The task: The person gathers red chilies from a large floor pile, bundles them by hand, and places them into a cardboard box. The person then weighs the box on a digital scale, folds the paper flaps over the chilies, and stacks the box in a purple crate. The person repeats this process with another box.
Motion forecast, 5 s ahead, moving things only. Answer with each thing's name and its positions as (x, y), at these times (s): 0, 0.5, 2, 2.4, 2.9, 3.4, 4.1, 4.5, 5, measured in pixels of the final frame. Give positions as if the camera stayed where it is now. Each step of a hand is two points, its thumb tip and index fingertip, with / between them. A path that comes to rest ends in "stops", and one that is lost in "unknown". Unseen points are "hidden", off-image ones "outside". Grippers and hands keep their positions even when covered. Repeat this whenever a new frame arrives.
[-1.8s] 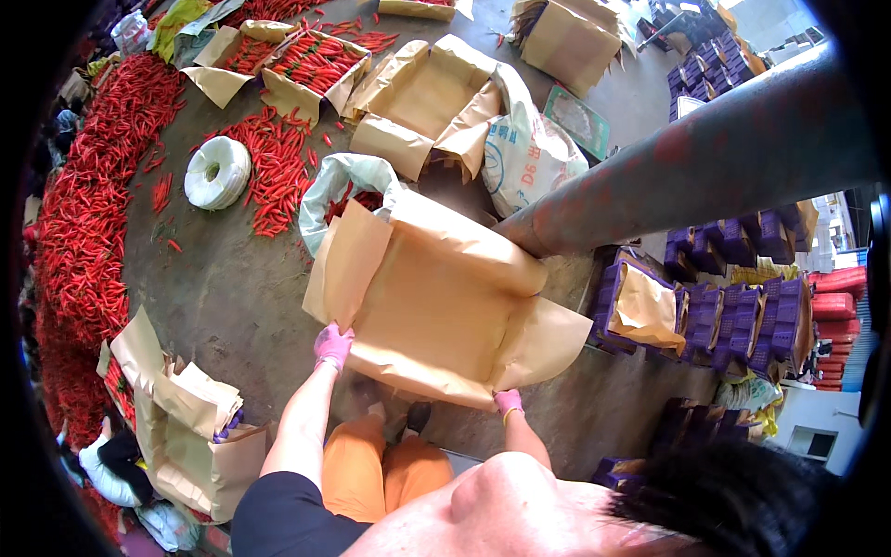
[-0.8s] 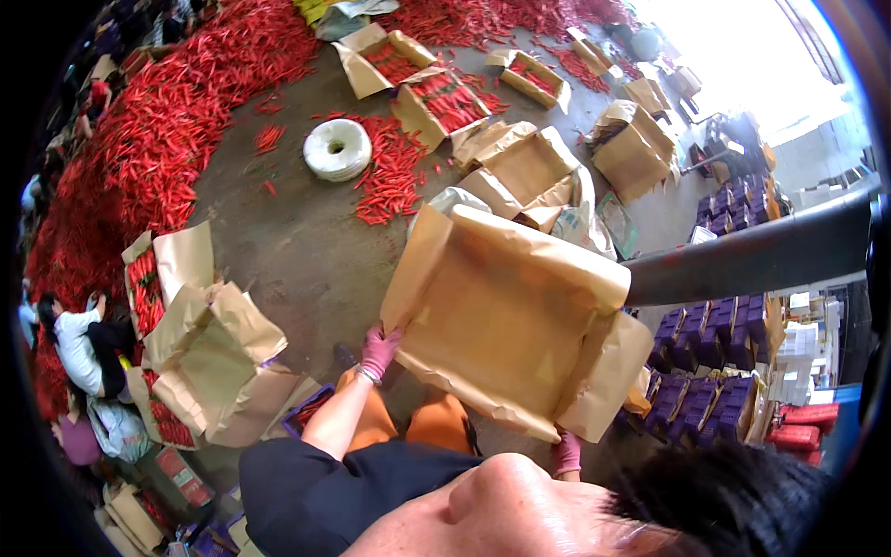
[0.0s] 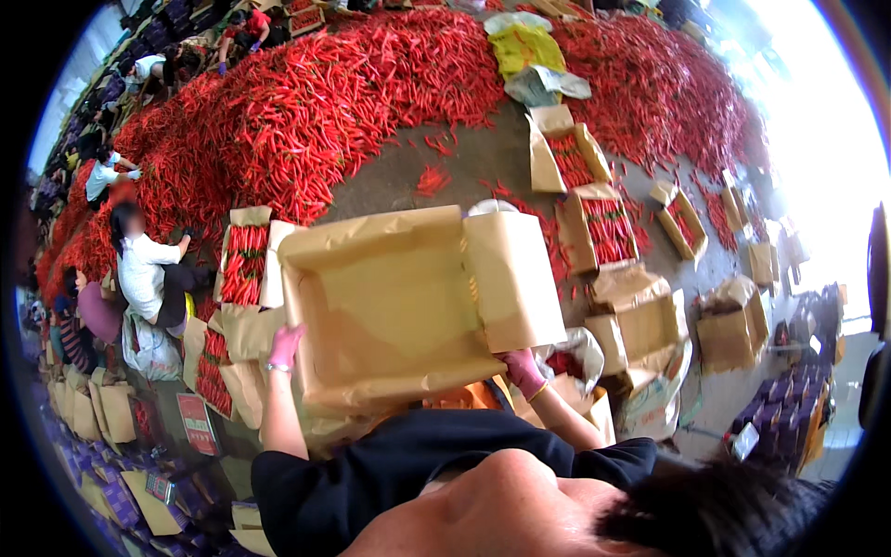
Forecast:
crate lined with brown paper: (397, 309) (347, 206) (454, 70) (476, 51) (443, 135) (393, 265) (381, 272) (375, 268) (371, 263)
few red chilies: hidden hidden hidden hidden (427, 233) (427, 233) (431, 247) (429, 202) (410, 228)
left hand: (302, 325)/(304, 323) (318, 256)/(314, 260) (456, 94)/(456, 94) (492, 94)/(492, 96) (479, 191)/(471, 184) (416, 301)/(419, 302) (407, 250)/(399, 251) (400, 248)/(392, 249) (397, 234)/(391, 239)
right hand: (499, 347)/(502, 335) (481, 134)/(478, 129) (523, 39)/(516, 47) (525, 25)/(511, 32) (455, 96)/(450, 104) (402, 208)/(402, 223) (433, 247)/(429, 247) (435, 207)/(434, 210) (404, 241)/(400, 243)

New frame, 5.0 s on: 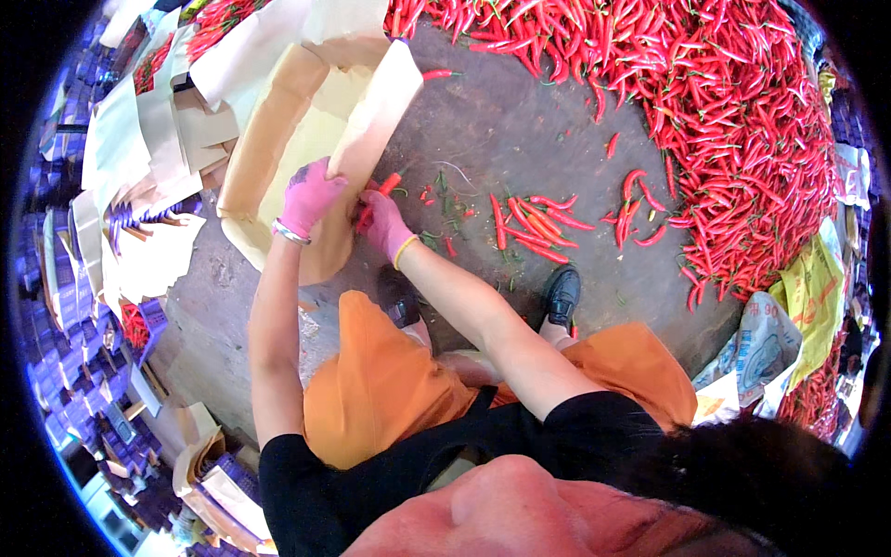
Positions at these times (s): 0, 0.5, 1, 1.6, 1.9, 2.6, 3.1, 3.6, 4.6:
crate lined with brown paper: (309, 150) (315, 165) (334, 162) (361, 168) (350, 150) stops
few red chilies: (380, 194) (427, 174) (457, 93) (616, 262) (613, 281) (592, 356) stops
small bunch of red chilies: hidden hidden hidden (543, 185) (543, 185) (541, 189) (578, 151) (589, 163) (512, 256)
handful of red chilies: (631, 209) (631, 209) (631, 209) (631, 209) (631, 209) (631, 209) (631, 209) (616, 227) (589, 249)
left hand: (342, 176)/(332, 166) (361, 209)/(355, 194) (368, 222)/(365, 204) (410, 218)/(398, 189) (435, 273)/(444, 259) (516, 215)/(522, 205) (575, 175)/(560, 173) (576, 176)/(575, 166) (493, 258)/(497, 247)
right hand: (364, 191)/(361, 184) (420, 181)/(415, 178) (474, 110)/(471, 99) (603, 271)/(597, 266) (596, 302)/(591, 292) (638, 254)/(641, 244) (643, 216)/(648, 211) (627, 232)/(622, 222) (599, 250)/(598, 240)

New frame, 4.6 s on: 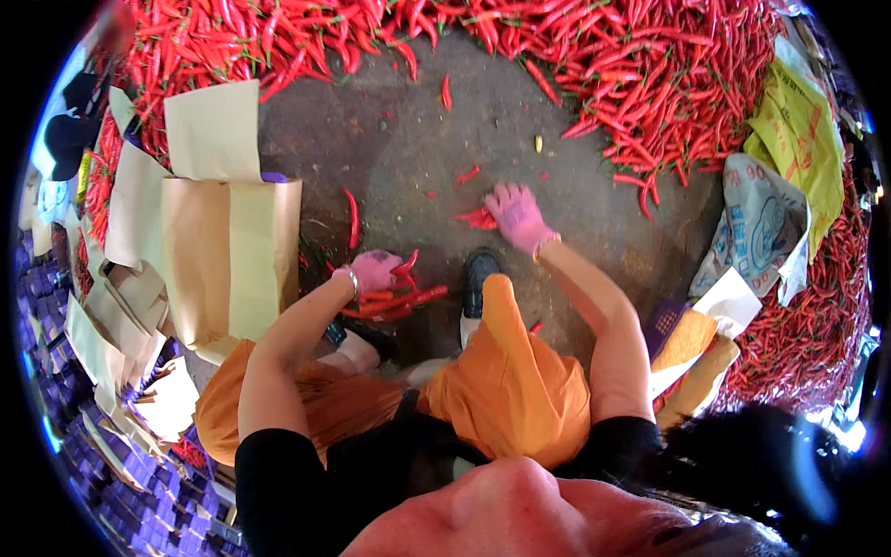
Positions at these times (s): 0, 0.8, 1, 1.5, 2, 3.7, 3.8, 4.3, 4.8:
small bunch of red chilies: (404, 266) (387, 227) (367, 225) (369, 220) (367, 152) hidden hidden hidden hidden
left hand: (394, 273)/(396, 258) (403, 229)/(406, 228) (390, 225)/(389, 229) (387, 217)/(384, 223) (361, 160)/(363, 161) unknown
right hand: (499, 206)/(494, 196) (524, 319)/(534, 306) (522, 322)/(531, 309) (526, 324)/(532, 311) (552, 275)/(555, 260) unknown

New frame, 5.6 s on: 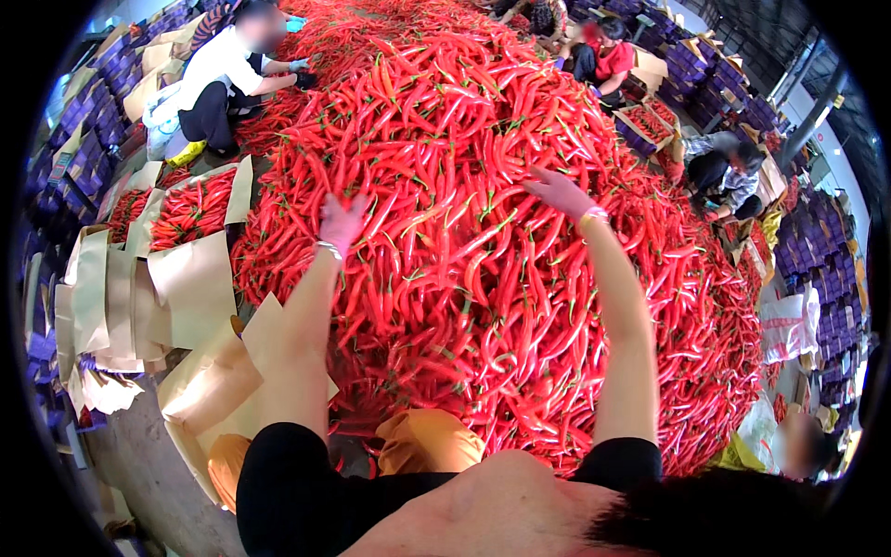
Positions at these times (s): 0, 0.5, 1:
large heap of red chilies: (452, 258) (429, 246) (456, 301)
left hand: (367, 200)/(334, 194) (393, 232)/(367, 209) (432, 310)/(429, 273)
right hand: (527, 193)/(534, 171) (466, 222)/(486, 196) (481, 332)/(503, 278)

